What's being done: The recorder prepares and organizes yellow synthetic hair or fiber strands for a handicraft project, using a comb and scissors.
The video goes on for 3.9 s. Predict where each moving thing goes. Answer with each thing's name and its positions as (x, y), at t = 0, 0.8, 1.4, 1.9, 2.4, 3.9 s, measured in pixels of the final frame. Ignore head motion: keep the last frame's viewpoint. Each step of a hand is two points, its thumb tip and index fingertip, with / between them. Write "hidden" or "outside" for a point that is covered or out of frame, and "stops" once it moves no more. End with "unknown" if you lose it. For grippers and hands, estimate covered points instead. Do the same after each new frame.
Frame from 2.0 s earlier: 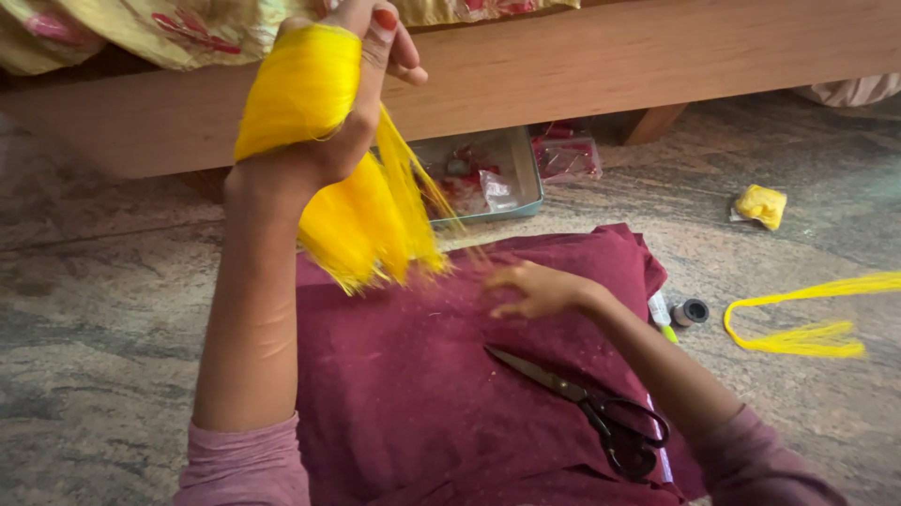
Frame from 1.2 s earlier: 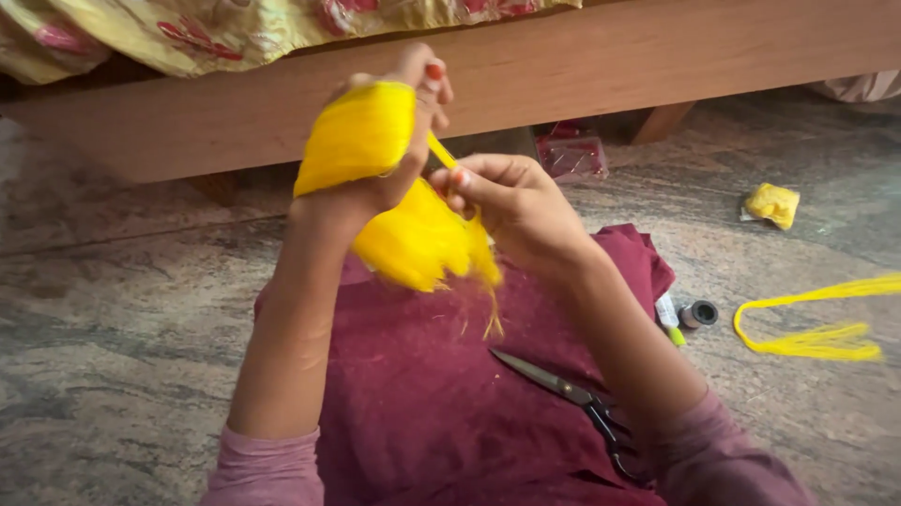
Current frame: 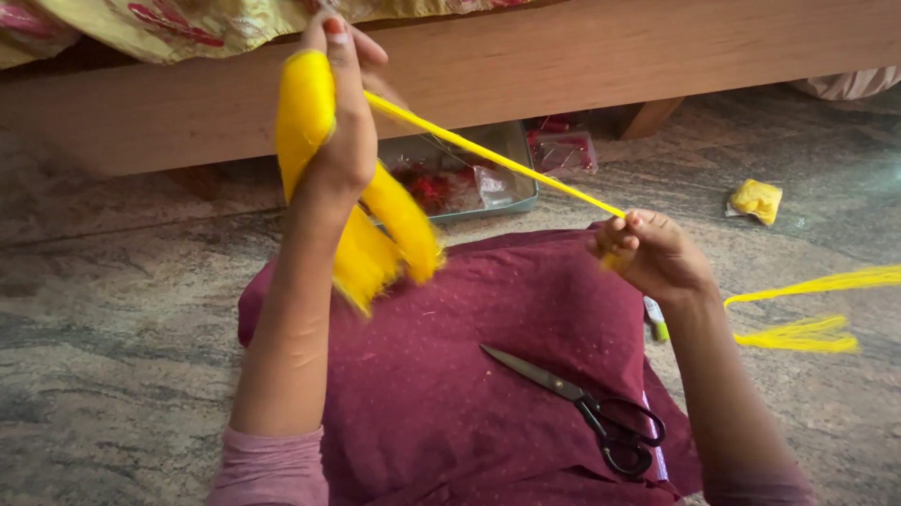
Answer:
large yellow fiber bundle: (310, 141) (384, 178) (332, 152) (299, 151) (418, 183) (398, 192)
left hand: (324, 26)/(364, 54) (424, 72)/(428, 81) (332, 76)/(363, 92) (292, 55)/(322, 75) (444, 103)/(451, 112) (416, 111)/(426, 114)
right hand: (633, 219)/(625, 241) (444, 194)/(426, 162) (468, 221)/(457, 240) (554, 259)/(546, 263) (489, 195)/(471, 171) (556, 268)/(545, 272)

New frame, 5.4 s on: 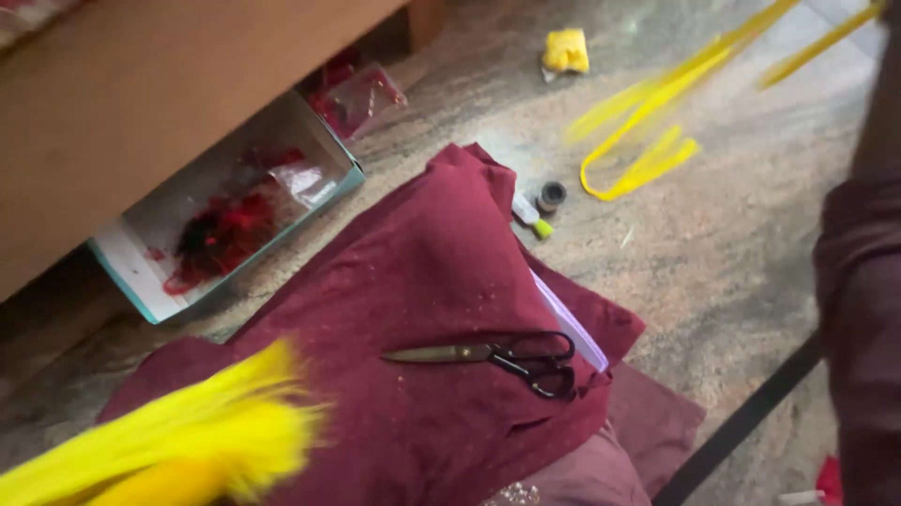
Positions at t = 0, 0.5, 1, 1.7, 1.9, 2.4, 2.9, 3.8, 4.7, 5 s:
large yellow fiber bundle: hidden hidden (86, 461) outside outside (72, 331) (76, 315) (121, 320) (132, 305) (138, 303)
thin yellow fiber strand: hidden (838, 84) (722, 169) (572, 495) stops

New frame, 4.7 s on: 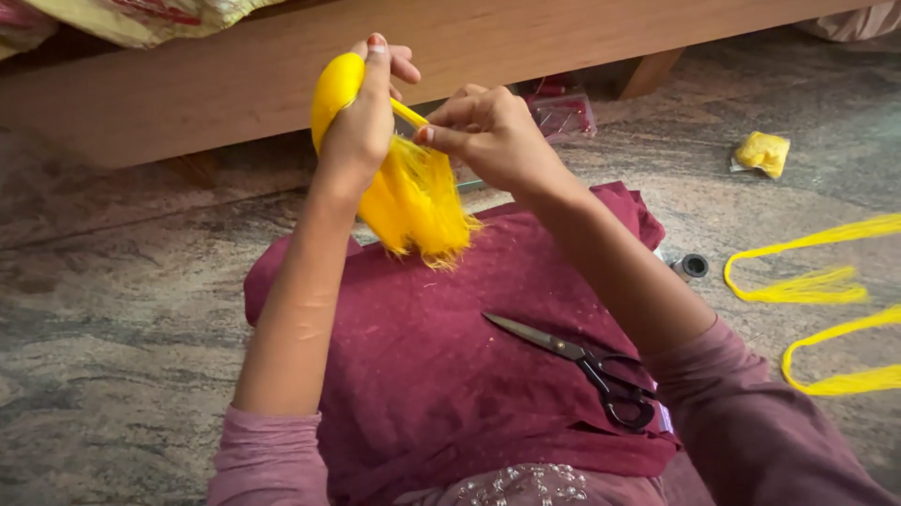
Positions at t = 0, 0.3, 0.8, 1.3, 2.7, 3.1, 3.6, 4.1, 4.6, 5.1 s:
large yellow fiber bundle: (401, 171) (405, 172) (406, 170) (410, 165) (379, 169) (354, 163) (297, 113) (381, 170) (294, 154) (307, 155)
left hand: (373, 39)/(405, 63) (373, 40)/(404, 60) (375, 36)/(406, 57) (379, 41)/(406, 76) (444, 96)/(460, 131) (426, 69)/(440, 110) outside/(379, 53) (449, 110)/(449, 93) (279, 49)/(311, 49) (288, 58)/(318, 61)
right hand: (421, 136)/(423, 133) (423, 137)/(424, 131) (430, 135)/(425, 126) (431, 133)/(430, 127) (512, 308)/(445, 285) (520, 341)/(468, 319) (523, 372)/(454, 331) (438, 159)/(415, 145) (499, 222)/(489, 224) (559, 245)/(550, 250)

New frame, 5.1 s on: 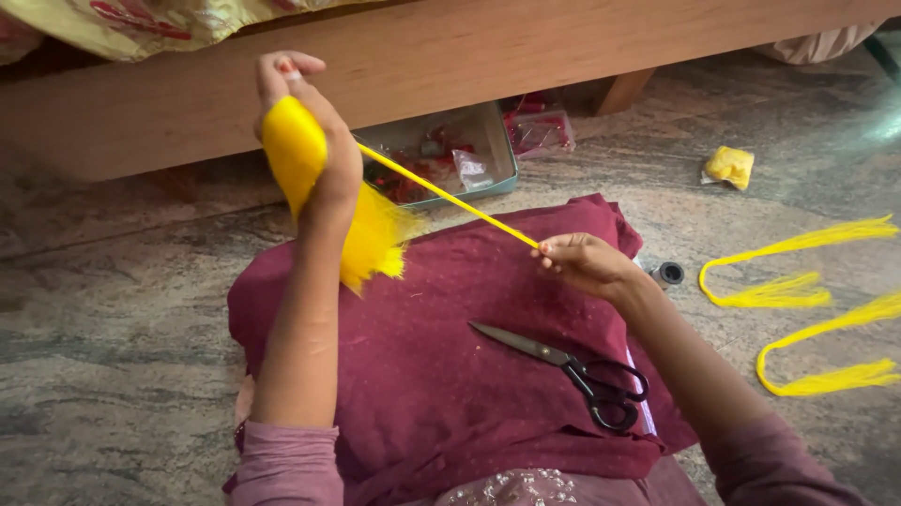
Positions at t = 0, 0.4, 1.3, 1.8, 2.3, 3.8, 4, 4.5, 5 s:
large yellow fiber bundle: (298, 162) (359, 176) (372, 136) (362, 128) (358, 122) (376, 152) (398, 163) (341, 163) (344, 166)
left hand: (281, 67)/(309, 70) (365, 91)/(383, 87) (430, 36)/(442, 59) (414, 28)/(434, 63) (389, 37)/(423, 66) (448, 96)/(454, 91) (460, 108)/(458, 100) (368, 78)/(395, 101) (359, 73)/(384, 89)
right hand: (544, 249)/(535, 254) (538, 230)/(533, 226) (456, 154)/(455, 147) (452, 164)/(444, 159) (455, 158)/(442, 150) (524, 184)/(518, 175) (445, 178)/(428, 166) (468, 203)/(452, 205) (551, 230)/(542, 234)

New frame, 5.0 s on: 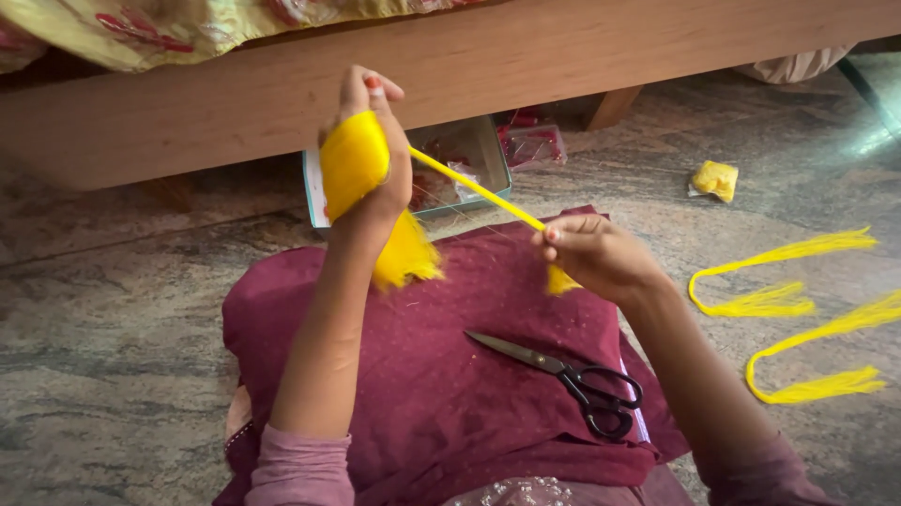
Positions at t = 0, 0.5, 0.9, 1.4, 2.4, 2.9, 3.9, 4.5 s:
large yellow fiber bundle: (355, 169) (376, 182) (379, 178) (410, 187) (359, 269) (373, 262) (420, 239) (401, 164)
thin yellow fiber strand: hidden hidden hidden (530, 227) hidden hidden (728, 207) (728, 207)
left hand: (373, 79)/(396, 96) (397, 92)/(410, 93) (404, 95)/(422, 105) (447, 146)/(473, 156) (245, 228)/(259, 206) unknown
right hand: (552, 236)/(542, 240) (539, 229)/(535, 220) (457, 194)/(438, 203) (503, 180)/(491, 201) unknown

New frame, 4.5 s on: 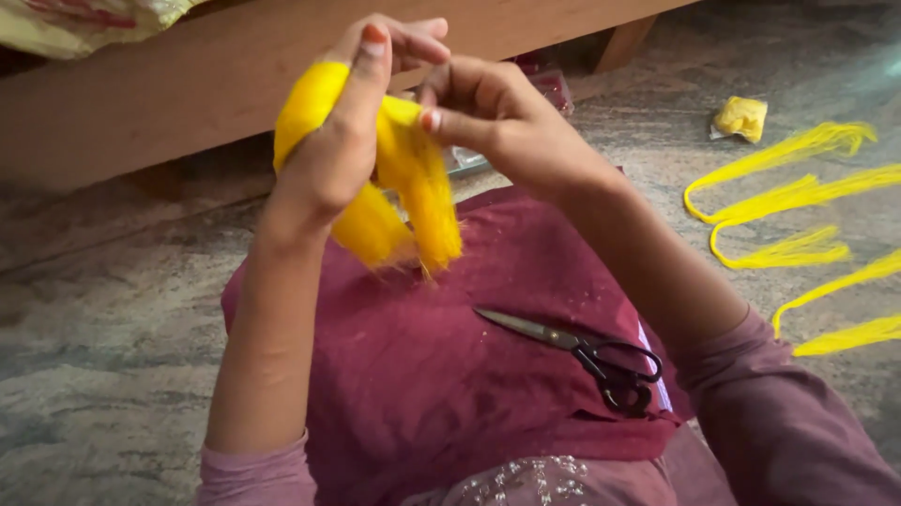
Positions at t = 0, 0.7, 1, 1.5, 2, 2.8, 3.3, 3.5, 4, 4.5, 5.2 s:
large yellow fiber bundle: (387, 152) (385, 165) (387, 166) (380, 178) (378, 185) (313, 154) (326, 167) (328, 164) (323, 163) (316, 146) (300, 137)
left hand: (371, 26)/(434, 58) (365, 17)/(423, 52) (360, 20)/(418, 47) (344, 20)/(401, 41) (361, 50)/(395, 67) (364, 46)/(408, 84) (405, 86)/(403, 89) (404, 77)/(403, 84) (407, 87)/(402, 85) (348, 34)/(361, 36) (272, 13)/(307, 34)
right hand: (425, 120)/(424, 117) (423, 140)/(422, 129) (424, 140)/(422, 129) (422, 146)/(414, 142) (437, 147)/(428, 141) (554, 334)/(475, 309) (551, 360)/(493, 333) (540, 382)/(524, 352) (563, 203)/(557, 201) (488, 172)/(469, 175) (596, 246)/(588, 249)

